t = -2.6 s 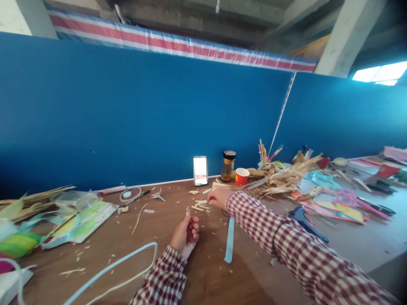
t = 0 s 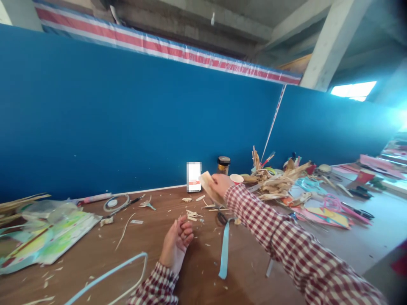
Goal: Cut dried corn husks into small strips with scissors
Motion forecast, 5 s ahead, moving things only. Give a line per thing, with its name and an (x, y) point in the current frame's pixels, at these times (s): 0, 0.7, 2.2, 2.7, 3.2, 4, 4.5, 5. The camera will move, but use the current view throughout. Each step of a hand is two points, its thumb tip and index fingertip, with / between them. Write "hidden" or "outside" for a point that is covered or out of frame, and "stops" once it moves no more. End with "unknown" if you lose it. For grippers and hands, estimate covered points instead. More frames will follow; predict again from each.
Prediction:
broad dried corn husk: (211, 187) (199, 231) (168, 212) hidden hidden (189, 225) stops
small corn husk strip: (200, 198) (200, 198) (200, 198) (200, 198) (201, 193) (190, 225) stops
left hand: (179, 220)/(185, 217) (193, 230)/(187, 219) (174, 221)/(155, 215) unknown
right hand: (209, 182)/(212, 185) (196, 216)/(198, 222) (212, 191)/(213, 193) (200, 194)/(201, 192) (202, 193)/(203, 191) (197, 220)/(193, 221) (196, 223)/(193, 223) (195, 223)/(193, 223)

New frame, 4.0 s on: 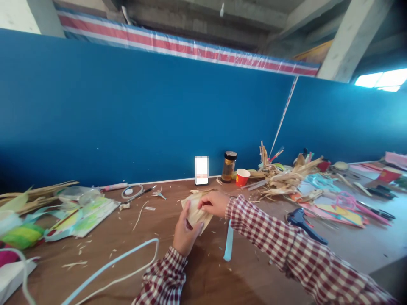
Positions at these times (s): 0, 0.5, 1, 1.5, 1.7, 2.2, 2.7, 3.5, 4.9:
right hand: (204, 208)/(200, 209) (203, 211)/(200, 211) (202, 211)/(200, 211) (204, 208)/(200, 210) (204, 209)/(200, 209) (204, 208)/(200, 210) (204, 208)/(201, 211) (197, 213)/(202, 212) (199, 212)/(204, 205)

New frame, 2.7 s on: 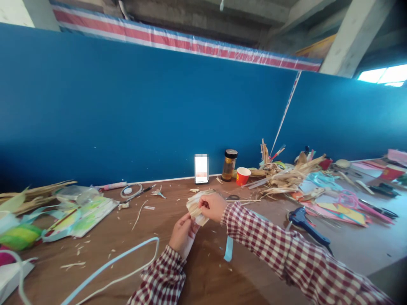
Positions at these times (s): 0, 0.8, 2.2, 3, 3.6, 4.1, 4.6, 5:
left hand: (198, 216)/(196, 211) (198, 216)/(199, 207) (189, 214)/(193, 211) (199, 215)/(198, 212) (197, 215)/(196, 215) unknown
right hand: (203, 208)/(200, 210) (196, 212)/(202, 211) (198, 212)/(204, 204) (200, 210)/(207, 201) (199, 212)/(204, 204) unknown

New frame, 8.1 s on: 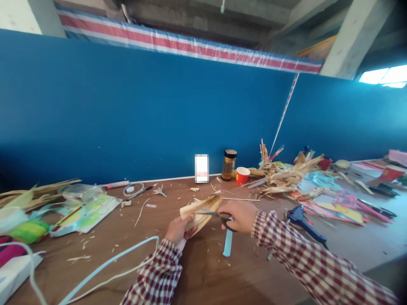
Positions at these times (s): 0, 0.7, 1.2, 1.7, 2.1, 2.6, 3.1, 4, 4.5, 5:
broad dried corn husk: (201, 212) (192, 207) (196, 210) stops
dark-handled scissors: (217, 216) (225, 238) (214, 231) (212, 228) stops
left hand: (195, 215)/(194, 214) (185, 209)/(183, 211) (189, 212)/(188, 213) (190, 212)/(189, 213) stops
right hand: (223, 227)/(222, 219) (216, 242)/(216, 239) (207, 236)/(208, 238) (207, 236)/(207, 234) (207, 237)/(207, 235) (206, 236)/(206, 235) (206, 235)/(206, 235) (206, 239)/(207, 237) (206, 241)/(208, 237) (203, 239)/(204, 234)

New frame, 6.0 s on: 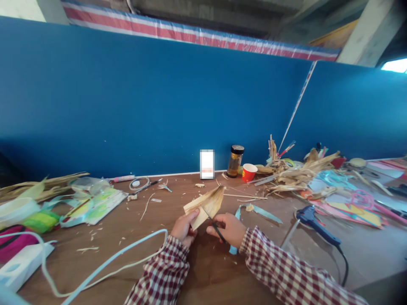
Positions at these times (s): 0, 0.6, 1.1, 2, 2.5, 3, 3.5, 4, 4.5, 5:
broad dried corn husk: (203, 207) (201, 207) (199, 206) (199, 212) (202, 212) (201, 213) (201, 212) (201, 211) (200, 210) (194, 212)
dark-handled scissors: (214, 225) (215, 226) (217, 231) (219, 226) (218, 222) (218, 221) (216, 221) (216, 220) (215, 220) (218, 214)
left hand: (200, 209)/(200, 214) (200, 210)/(200, 211) (198, 210)/(197, 209) (207, 213)/(208, 217) (209, 215)/(210, 218) (209, 214)/(209, 219) (208, 214)/(208, 218) (208, 213)/(209, 219) (207, 213)/(209, 219) (199, 209)/(200, 209)
right hand: (208, 231)/(210, 231) (207, 231)/(211, 232) (210, 234)/(209, 232) (210, 227)/(211, 229) (210, 224)/(210, 225) (208, 222)/(210, 224) (208, 218)/(209, 225) (207, 216)/(207, 225) (206, 215)/(207, 225) (211, 212)/(212, 212)

